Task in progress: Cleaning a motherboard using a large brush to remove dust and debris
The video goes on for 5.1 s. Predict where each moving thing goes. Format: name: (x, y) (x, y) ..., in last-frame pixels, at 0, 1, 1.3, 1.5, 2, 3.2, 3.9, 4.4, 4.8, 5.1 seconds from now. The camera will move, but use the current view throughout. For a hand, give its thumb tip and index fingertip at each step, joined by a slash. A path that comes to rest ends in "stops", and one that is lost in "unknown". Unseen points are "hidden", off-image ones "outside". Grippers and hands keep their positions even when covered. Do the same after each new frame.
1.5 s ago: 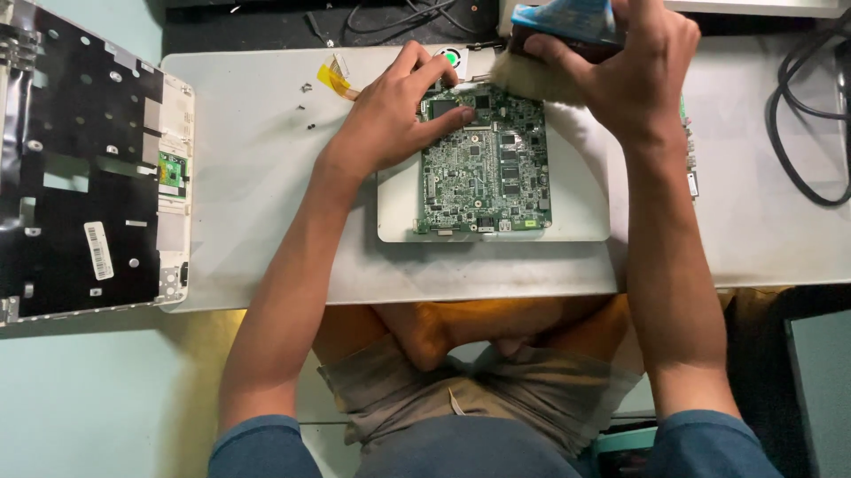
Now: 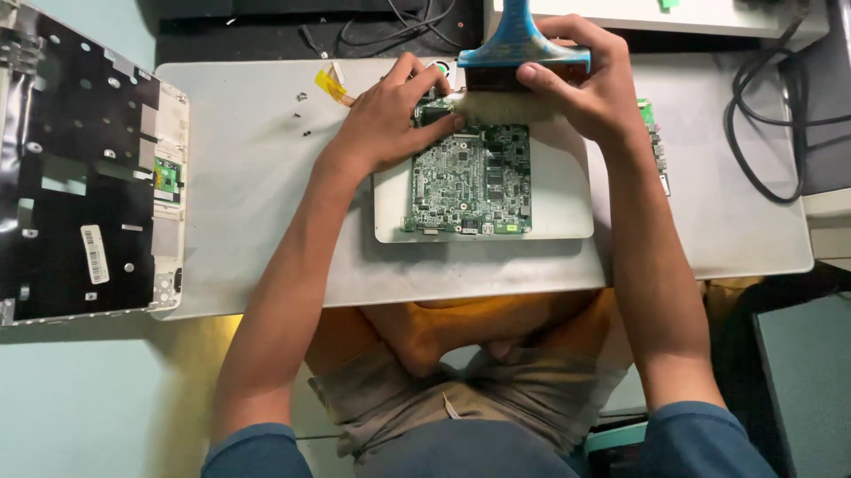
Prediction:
large blue-handled brush: (521, 60) (570, 67) (580, 97) (559, 78) (550, 88) (544, 95) (545, 116) (547, 121) (547, 119) (550, 93)
right hand: (518, 71)/(525, 41) (553, 81)/(590, 42) (561, 106)/(580, 82) (547, 99)/(567, 68) (546, 106)/(557, 84) (525, 116)/(541, 98) (530, 131)/(544, 112) (530, 137)/(549, 119) (531, 138)/(556, 126) (529, 118)/(544, 100)

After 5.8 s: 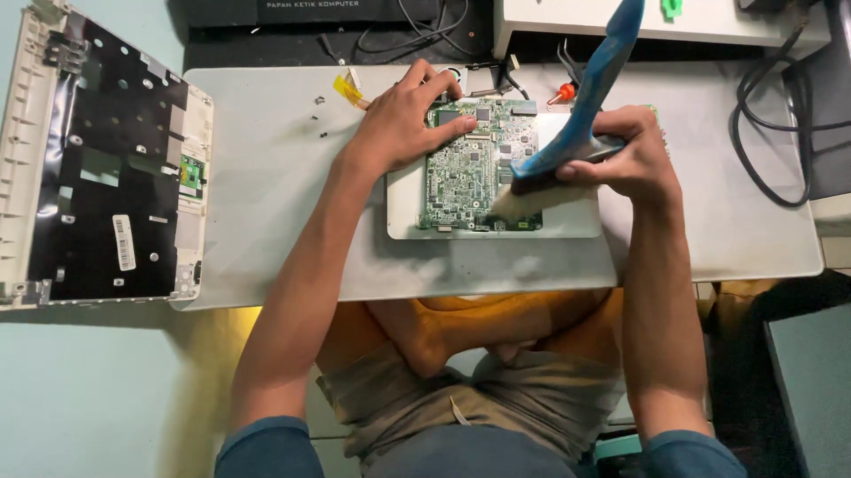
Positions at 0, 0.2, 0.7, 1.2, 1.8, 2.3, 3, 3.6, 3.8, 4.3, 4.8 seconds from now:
large blue-handled brush: (568, 149) (577, 120) (592, 145) (614, 107) (529, 155) (474, 159) (498, 211) (471, 88) (464, 67) (519, 51) (556, 40)
left hand: (474, 121)/(453, 101) (474, 122)/(454, 102) (474, 123)/(455, 101) (475, 120)/(457, 101) (475, 120)/(457, 99) (476, 120)/(457, 98) (475, 119)/(456, 98) (377, 44)/(461, 70) (365, 39)/(453, 62) (413, 46)/(447, 64) (459, 109)/(457, 75)
right hand: (557, 163)/(560, 142) (566, 147)/(577, 126) (575, 168)/(585, 144) (604, 129)/(622, 102) (516, 178)/(531, 146) (473, 184)/(473, 157) (482, 233)/(477, 205) (454, 111)/(462, 86) (447, 78)/(466, 63) (506, 66)/(515, 40) (547, 49)/(564, 37)

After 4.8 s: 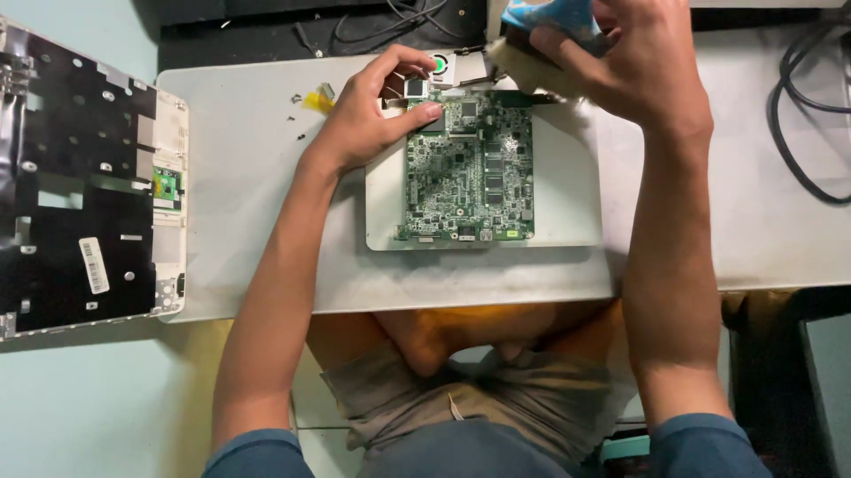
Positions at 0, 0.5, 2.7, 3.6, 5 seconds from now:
large blue-handled brush: (548, 24) (538, 24) hidden (545, 42) (546, 55)
green laptop motherboard: (468, 169) (469, 166) (493, 175) (488, 164) (489, 168)
left hand: (439, 108)/(435, 70) (424, 88)/(434, 73) (520, 244)/(513, 223) (495, 149)/(464, 87) (478, 114)/(458, 98)

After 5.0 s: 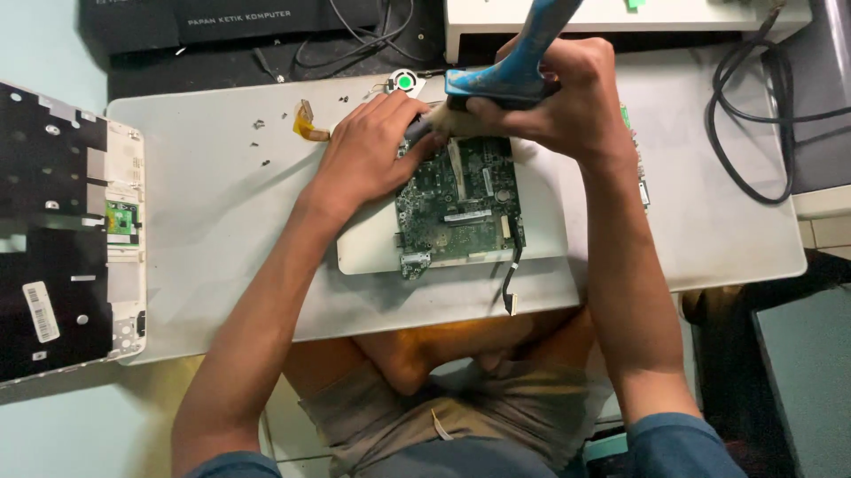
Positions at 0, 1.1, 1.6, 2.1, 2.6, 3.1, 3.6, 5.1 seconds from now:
large blue-handled brush: (505, 82) (526, 84) (525, 122) (504, 121) (530, 165) (514, 165) (500, 147) (548, 154)
left hand: (445, 139)/(424, 124) (433, 127)/(425, 119) stops
right hand: (474, 94)/(504, 62) (488, 99)/(528, 69) (485, 141)/(515, 115) (469, 146)/(512, 126) (493, 191)/(520, 168) (484, 188)/(509, 153) (471, 172)/(498, 140) (507, 181)/(541, 149)

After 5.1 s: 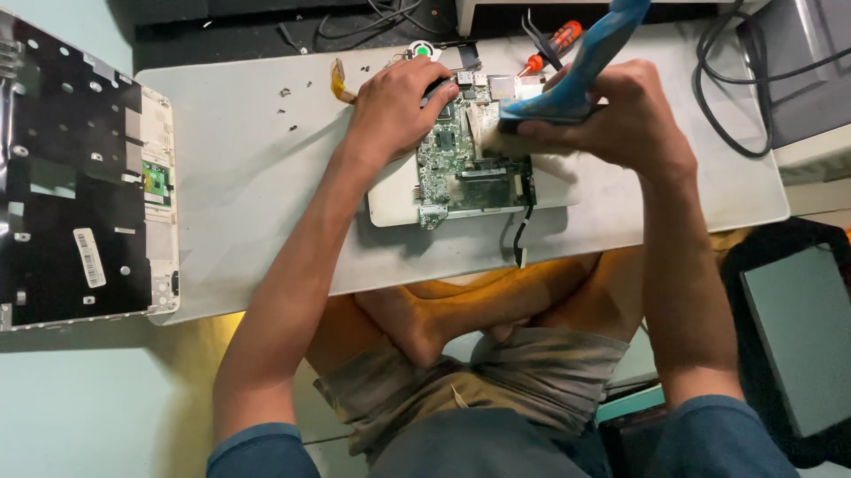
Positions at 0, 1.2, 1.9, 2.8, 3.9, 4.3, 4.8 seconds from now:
large blue-handled brush: (558, 105) (507, 158) (548, 131) (564, 147) (584, 147) (553, 123) (507, 111)
right hand: (521, 134)/(552, 102) (482, 174)/(508, 149) (516, 158)/(543, 125) (528, 175)/(550, 146) (550, 161)/(575, 145) (519, 137)/(552, 119) (477, 137)/(534, 127)

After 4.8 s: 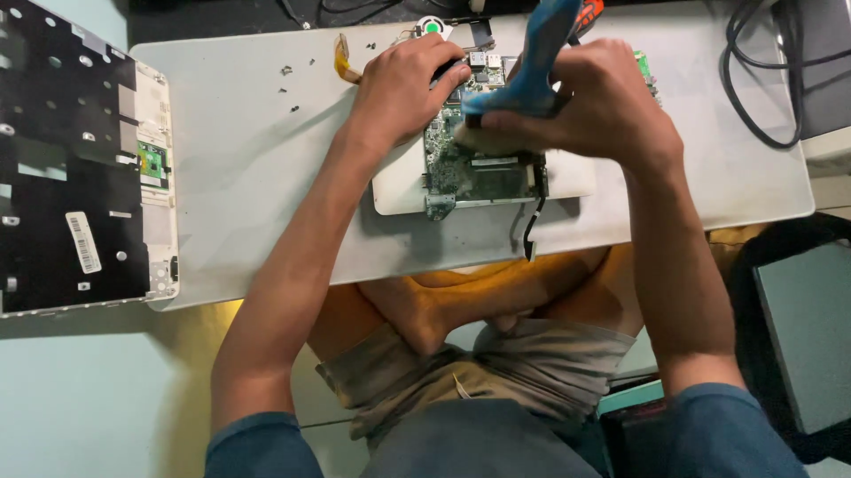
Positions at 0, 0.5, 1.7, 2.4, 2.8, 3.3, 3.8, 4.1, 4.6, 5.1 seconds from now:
large blue-handled brush: (521, 96) (519, 9) (551, 33) (540, 17) (558, 47) (527, 33) (514, 54) (513, 62) (515, 38) (577, 110)
green laptop motherboard: (483, 131) (483, 130) (454, 132) (460, 128) (469, 135) (480, 121) (480, 116) stops
left hand: (463, 68)/(459, 61) (450, 60)/(458, 66) (462, 108)/(481, 69) (487, 121)/(453, 76) (469, 153)/(478, 78) (492, 166)/(464, 54) (489, 167)/(465, 50) (483, 159)/(463, 54) (486, 171)/(461, 39) (479, 155)/(473, 51)
right hand: (488, 122)/(549, 114) (493, 27)/(543, 15) (511, 53)/(557, 27) (500, 40)/(545, 10) (531, 76)/(560, 59) (491, 58)/(532, 31) (483, 84)/(524, 67) (486, 95)/(523, 74) (476, 67)/(510, 37) (537, 138)/(559, 122)

